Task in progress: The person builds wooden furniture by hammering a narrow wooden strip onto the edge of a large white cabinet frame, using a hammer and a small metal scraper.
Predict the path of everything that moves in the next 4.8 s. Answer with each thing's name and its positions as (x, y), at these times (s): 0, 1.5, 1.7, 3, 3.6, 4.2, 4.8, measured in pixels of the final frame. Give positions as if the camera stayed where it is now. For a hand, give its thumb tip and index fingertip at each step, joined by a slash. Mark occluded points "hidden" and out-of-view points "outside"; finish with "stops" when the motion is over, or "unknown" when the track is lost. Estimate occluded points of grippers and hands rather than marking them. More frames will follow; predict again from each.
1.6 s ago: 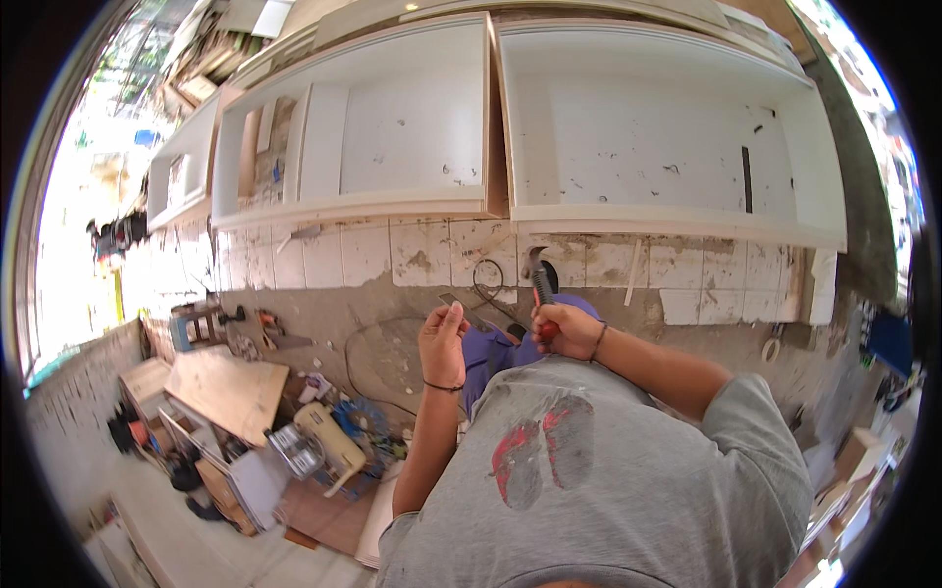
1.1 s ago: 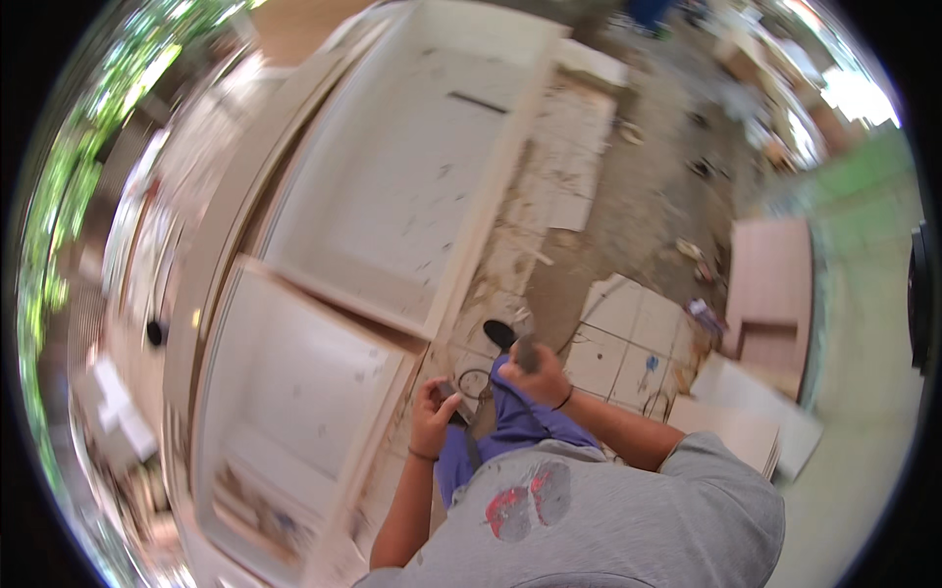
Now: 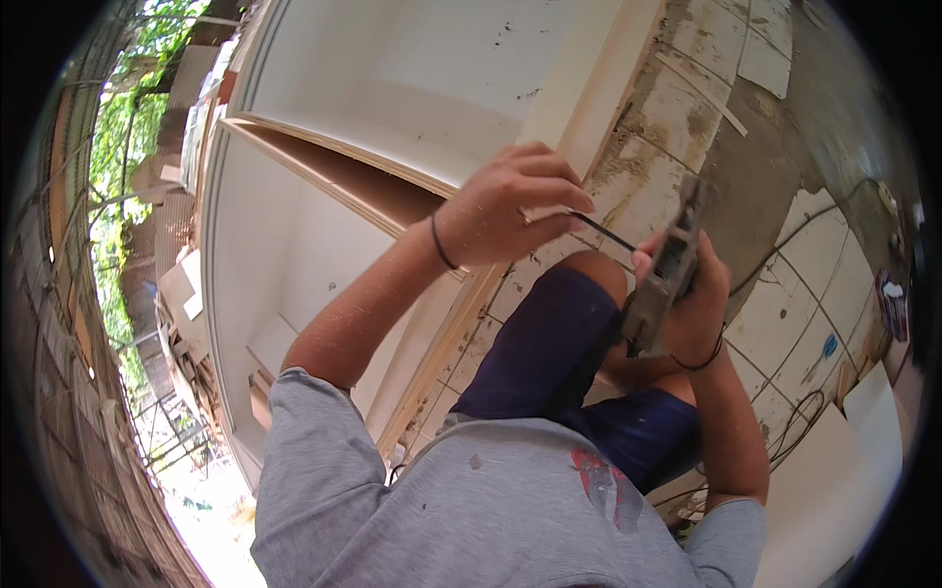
claw hammer with black and red handle: (670, 272) (616, 279) (617, 273) (606, 265) (612, 181) (537, 164) (619, 259)
thin flat metal scraper blade: (603, 232) (526, 225) (524, 224) (522, 224) (503, 165) (476, 132) (521, 221)
left hand: (569, 221)/(579, 217) (485, 205)/(492, 198) (482, 203)/(492, 197) (475, 206)/(493, 199) (468, 172)/(468, 166) (449, 147)/(447, 145) (472, 202)/(485, 196)
right hand: (640, 260)/(657, 248) (567, 249)/(584, 246) (566, 250)/(579, 245) (556, 245)/(567, 230) (556, 199)/(583, 193) (537, 209)/(561, 192) (567, 248)/(583, 236)

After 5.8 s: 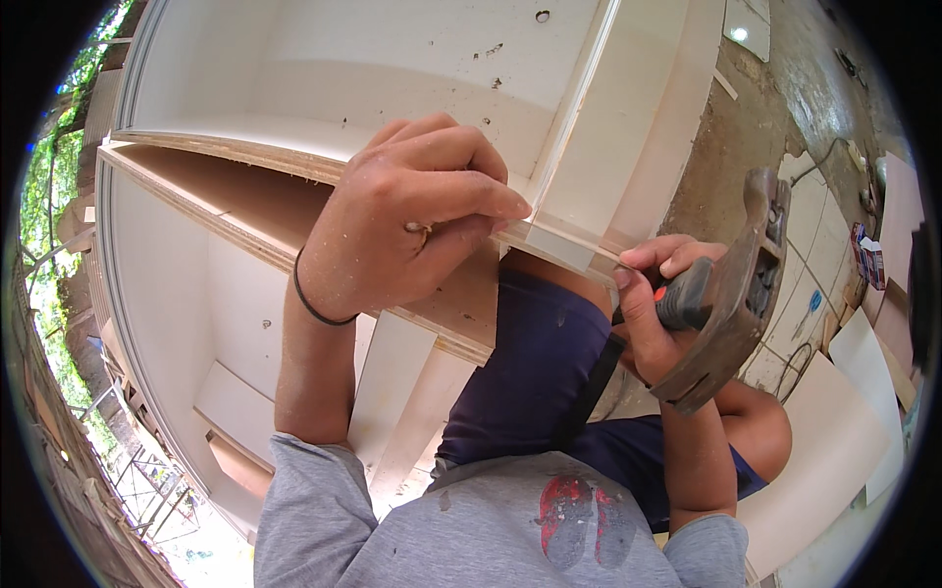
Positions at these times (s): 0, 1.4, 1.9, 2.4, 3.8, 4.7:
claw hammer with black and red handle: (714, 294) (732, 296) (750, 304) (740, 299) (715, 260) (771, 287)
right hand: (623, 274)/(659, 263) (634, 295)/(674, 271) (655, 321)/(694, 278) (652, 304)/(689, 260) (635, 281)/(667, 249) (694, 330)/(720, 261)

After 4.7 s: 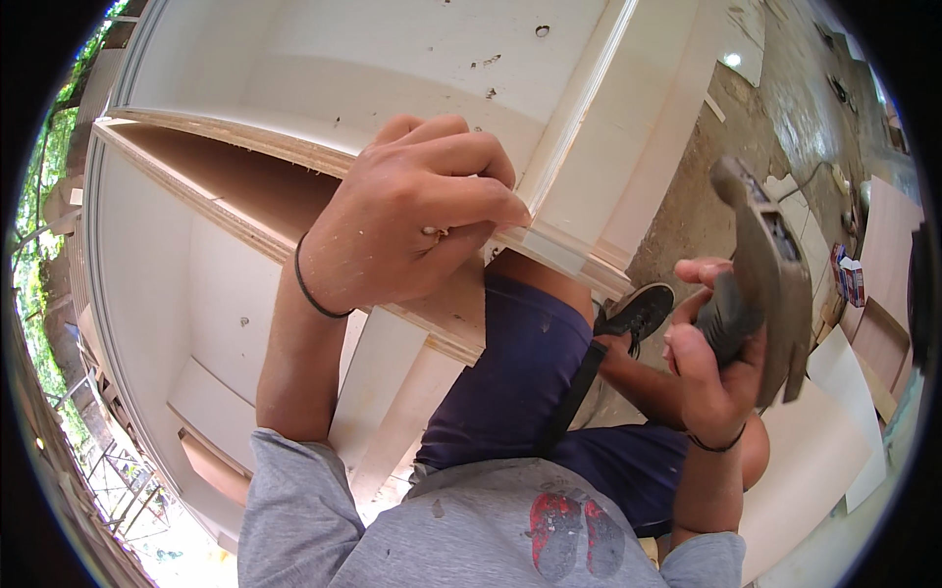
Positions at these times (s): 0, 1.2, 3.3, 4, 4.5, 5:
claw hammer with black and red handle: (754, 294) (683, 336) (665, 292) (722, 322) (673, 317) (626, 267)
thin flat metal scraper blade: (567, 254) (553, 249) (556, 248) (568, 248) (550, 245) (549, 240)
left hand: (468, 223)/(506, 217) (483, 225)/(512, 223) (489, 217)/(514, 219) (492, 211)/(516, 217) (495, 213)/(515, 219) (483, 208)/(503, 212)
right hand: (679, 334)/(705, 269) (636, 389)/(661, 316) (641, 368)/(639, 311) (651, 359)/(645, 319) (642, 368)/(650, 297) (627, 293)/(640, 244)

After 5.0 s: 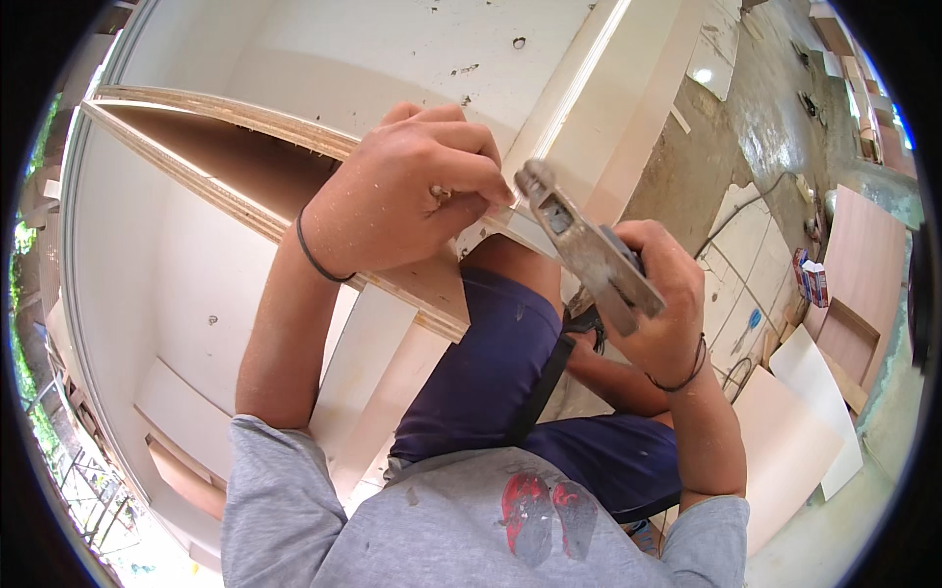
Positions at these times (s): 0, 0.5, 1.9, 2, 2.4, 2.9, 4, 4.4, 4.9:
claw hammer with black and red handle: (596, 257) (682, 259) (794, 373) stops
thin flat metal scraper blade: (527, 231) (571, 203) (751, 311) (751, 312) (749, 312) stops
left hand: (467, 201)/(487, 204) (485, 200)/(498, 178) (506, 246)/(517, 216) (508, 251)/(527, 219) (519, 258)/(544, 229) (514, 254)/(538, 218) (511, 254)/(523, 242) (506, 255)/(513, 242) (468, 223)/(482, 223)
right hand: (597, 281)/(610, 236) (634, 252)/(671, 219) (771, 356)/(788, 341) (772, 356)/(789, 341) (771, 357)/(788, 342) stops

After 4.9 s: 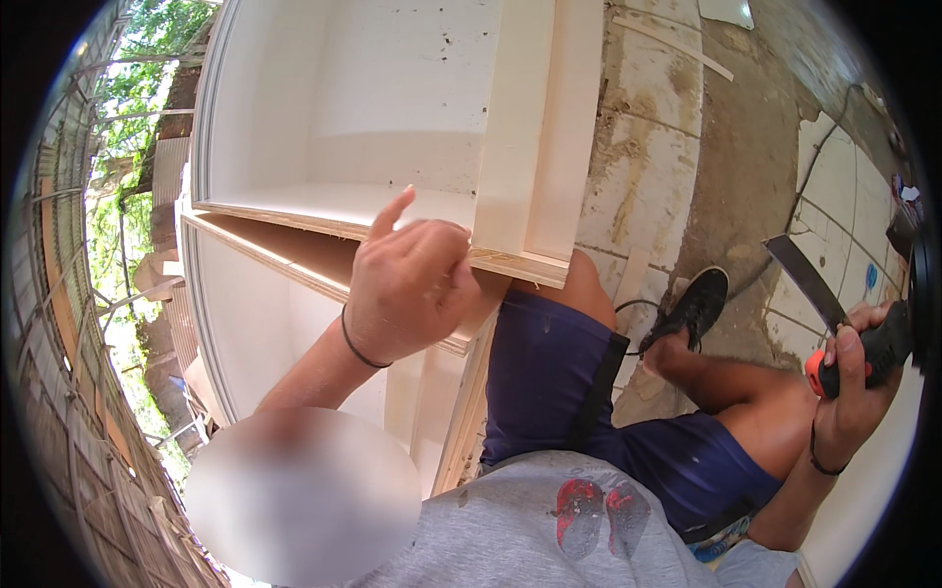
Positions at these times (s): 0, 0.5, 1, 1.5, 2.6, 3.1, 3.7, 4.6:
claw hammer with black and red handle: (874, 350) (887, 353) (886, 381) (602, 332) (545, 324) (433, 378) (459, 65) (438, 97)
thin flat metal scraper blade: (807, 281) (834, 280) (815, 295) (489, 296) (467, 306) (358, 294) (287, 319) (428, 338)
left hand: (454, 260)/(457, 259) (355, 258)/(372, 225) (395, 285)/(404, 257) (406, 322)/(397, 290) (406, 322)/(383, 304) (374, 292)/(398, 304) (322, 341)/(325, 342) (454, 343)/(451, 353)
right hand: (845, 332)/(860, 309) (863, 341)/(876, 319) (835, 365)/(862, 334) (543, 328)/(554, 312) (510, 327)/(512, 313) (436, 316)/(403, 308) (477, 53)/(434, 51) (463, 84)/(436, 85)

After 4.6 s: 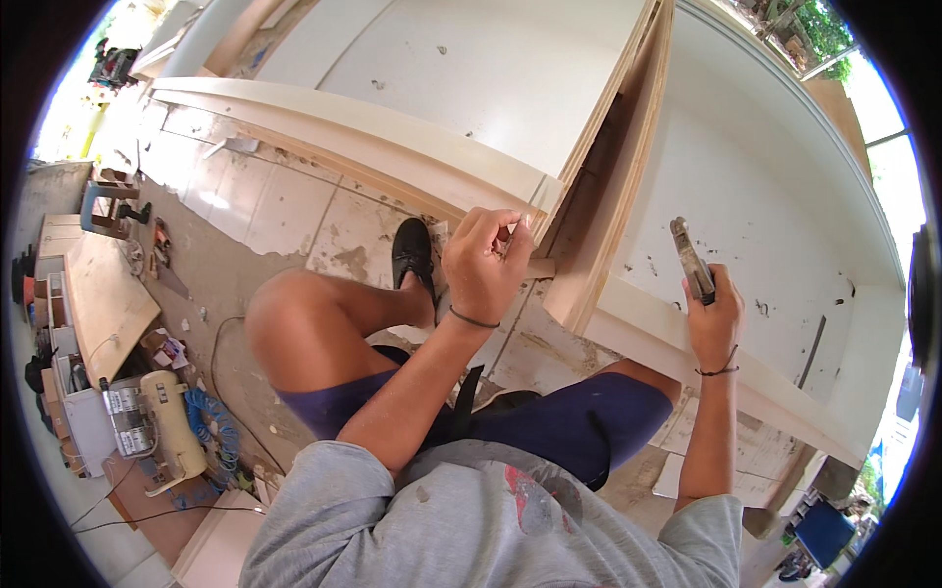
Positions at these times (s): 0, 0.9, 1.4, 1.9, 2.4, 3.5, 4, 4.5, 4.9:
claw hammer with black and red handle: (696, 268) (576, 177) (583, 172) (584, 169) (587, 165) (575, 154) (572, 154) (578, 153) (580, 153)
thin flat metal scraper blade: (536, 203) (553, 208) (555, 207) (559, 207) stops
left hand: (525, 224)/(518, 219) (538, 240)/(536, 227) (540, 241)/(537, 232) (543, 241)/(540, 232) (542, 239)/(539, 230) (536, 231)/(535, 223) (536, 230)/(536, 222) (540, 235)/(539, 225) (543, 235)/(541, 226)
right hand: (697, 288)/(705, 272) (576, 195)/(575, 166) (581, 191)/(581, 161) (583, 182)/(581, 162) (583, 175)/(584, 159) (574, 177)/(582, 162) (576, 177)/(581, 160) (581, 171)/(572, 159) (582, 172)/(575, 158)

